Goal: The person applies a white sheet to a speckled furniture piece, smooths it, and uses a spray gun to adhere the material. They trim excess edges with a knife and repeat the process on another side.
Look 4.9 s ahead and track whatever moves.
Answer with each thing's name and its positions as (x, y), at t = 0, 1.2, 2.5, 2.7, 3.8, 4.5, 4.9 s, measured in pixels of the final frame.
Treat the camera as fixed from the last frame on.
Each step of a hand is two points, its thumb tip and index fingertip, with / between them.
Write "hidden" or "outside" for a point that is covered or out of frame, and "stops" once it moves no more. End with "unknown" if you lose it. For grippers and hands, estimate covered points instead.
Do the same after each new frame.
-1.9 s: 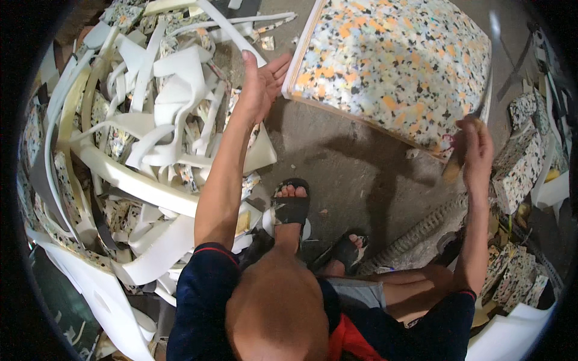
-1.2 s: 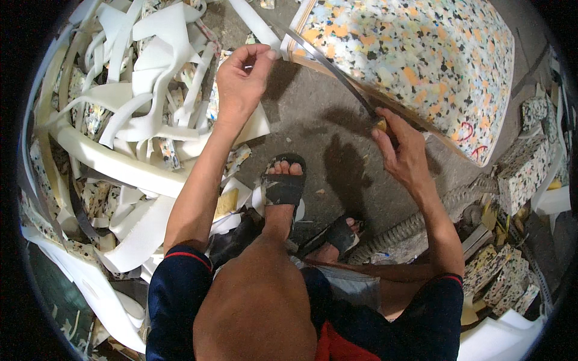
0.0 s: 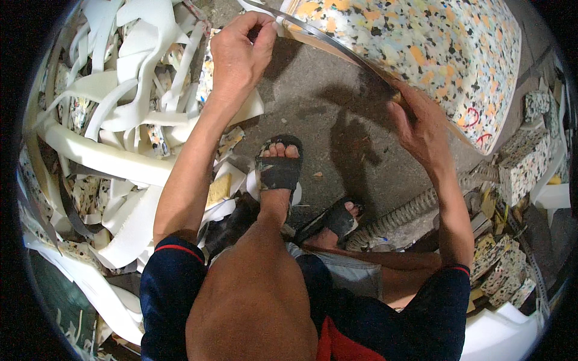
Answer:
speckled foam-covered wooden furniture panel: (424, 50) (424, 50) (441, 15) (449, 21) (497, 55) (544, 80) hidden
long knife with wooden handle: (348, 54) (402, 112) (441, 171) stops
left hand: (272, 27)/(268, 24) (211, 44)/(213, 43) outside outside outside unknown
right hand: (390, 104)/(393, 82) (433, 158)/(438, 142) (503, 102)/(486, 117) (502, 117)/(485, 135) (531, 146)/(522, 147) (540, 160)/(542, 158) (538, 175)/(544, 166)

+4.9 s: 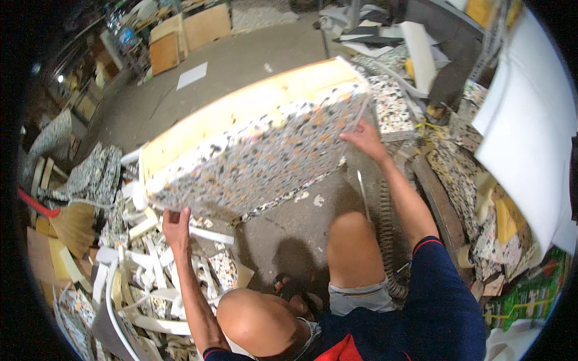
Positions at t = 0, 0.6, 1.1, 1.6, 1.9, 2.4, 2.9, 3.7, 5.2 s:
speckled foam-covered wooden furniture panel: (257, 144) (265, 194) (284, 230) (281, 209) (285, 211) (275, 210) (256, 192) (261, 190) (263, 209)
metal spray gun with canister: (426, 266) (426, 266) (426, 266) (426, 266) (426, 266) (435, 261) (344, 261) (252, 274) (259, 283)
left hand: (185, 209)/(176, 204) (193, 248)/(188, 236) (222, 279)/(200, 258) (251, 265)/(244, 253) (250, 260)/(249, 245) (263, 252)/(267, 248) (255, 241)/(251, 231) (262, 242)/(259, 235) (262, 250)/(263, 243)
right hand: (341, 135)/(345, 121) (409, 111)/(377, 110) (432, 158)/(410, 153) (403, 313)/(406, 316) (410, 290)/(432, 284) (450, 268)/(457, 267) (334, 329)/(327, 298) (193, 322)/(211, 299) (171, 321)/(210, 306)

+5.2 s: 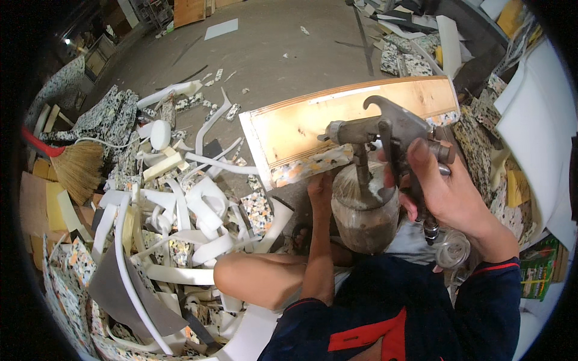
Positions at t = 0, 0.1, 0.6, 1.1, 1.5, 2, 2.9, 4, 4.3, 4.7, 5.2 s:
speckled foam-covered wooden furniture panel: (339, 131) (335, 130) (340, 132) (342, 120) (343, 117) (339, 114) (338, 106) (343, 100) (340, 97) (343, 97) (339, 108)
metal spray gun with canister: (379, 167) (389, 161) (438, 148) (461, 135) (469, 127) (472, 149) (480, 149) (387, 183) (363, 200) (398, 172) (428, 163)
left hand: (327, 172)/(327, 167) (326, 172)/(327, 168) (320, 173)/(322, 173) (315, 166)/(313, 162) (309, 164)/(306, 157) (304, 165)/(296, 155) (302, 159)/(289, 151) (304, 155)/(298, 145) (305, 155)/(300, 144) (307, 154)/(301, 145) (303, 155)/(296, 147)
right hand: (412, 134)/(384, 159) (422, 127)/(393, 153) (465, 118)/(446, 140) (488, 107)/(469, 126) (499, 102)/(480, 119) (509, 132)/(485, 142) (500, 136)/(484, 147) (419, 180)/(395, 180) (397, 193)/(369, 190) (435, 160)/(402, 162) (460, 149)/(433, 164)

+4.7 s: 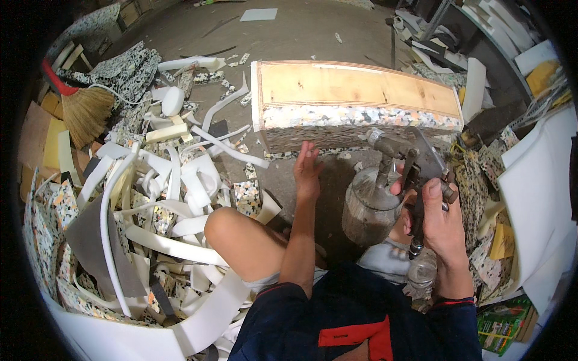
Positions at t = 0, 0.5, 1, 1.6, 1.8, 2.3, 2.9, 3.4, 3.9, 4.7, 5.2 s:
speckled foam-covered wooden furniture panel: (357, 106) (348, 116) (347, 102) (343, 92) (340, 86) (336, 87) (334, 91) (338, 85) (343, 82) (329, 92) (333, 84)
metal spray gun with canister: (393, 180) (425, 180) (474, 184) (456, 165) (457, 165) (452, 160) (418, 143) (349, 134) (315, 152) (406, 150) (443, 145)
left hand: (308, 152)/(305, 143) (304, 152)/(300, 143) (294, 138)/(294, 135) (262, 113)/(244, 104) (263, 113)/(245, 102) (267, 113)/(250, 101) (272, 122)/(254, 110) (280, 124)/(262, 114) (281, 127)/(262, 116) (269, 130)/(254, 120) (268, 128)/(254, 115)
right hand: (433, 172)/(399, 172) (459, 171)/(430, 183) (503, 174)/(481, 180) (490, 161)/(467, 161) (488, 158)/(467, 161) (482, 149)/(462, 154) (440, 135)/(425, 154) (382, 119)/(356, 129) (359, 112)/(331, 130) (420, 144)/(412, 158) (455, 140)/(446, 150)

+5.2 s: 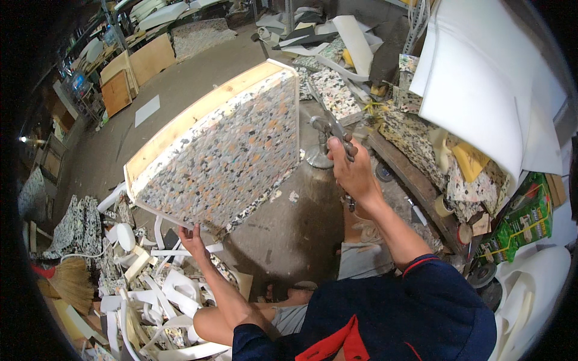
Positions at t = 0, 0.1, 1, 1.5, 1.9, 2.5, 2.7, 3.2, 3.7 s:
metal spray gun with canister: (325, 152) (330, 147) (429, 218) (418, 223) hidden hidden hidden hidden hidden
left hand: (197, 224)/(182, 220) (196, 225)/(182, 221) (160, 232)/(153, 231) (133, 254)/(127, 251) (194, 288)/(179, 286) outside outside unknown
right hand: (330, 140)/(334, 150) (336, 134)/(338, 142) (438, 212)/(439, 207) (419, 230)/(426, 225) (354, 188)/(355, 183) (320, 167)/(320, 157) (250, 209)/(243, 196) outside unknown

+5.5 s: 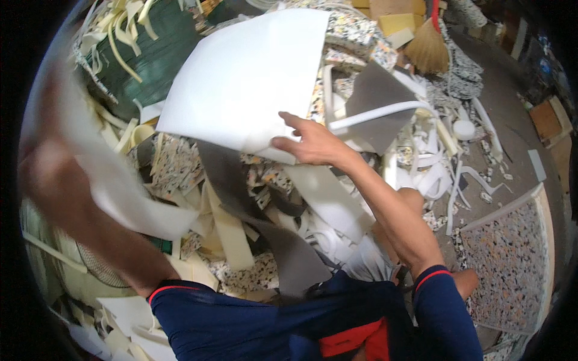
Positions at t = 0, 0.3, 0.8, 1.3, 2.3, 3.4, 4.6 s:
large white foam sheet: (104, 171) (263, 123) (332, 159) (312, 166) (329, 153) (479, 78) (499, 282)
right hand: (273, 145)/(287, 114) (392, 130)/(385, 122) (408, 156)/(408, 152) (424, 155)/(422, 150) (425, 174)/(419, 178) (561, 204)/(560, 199) unknown

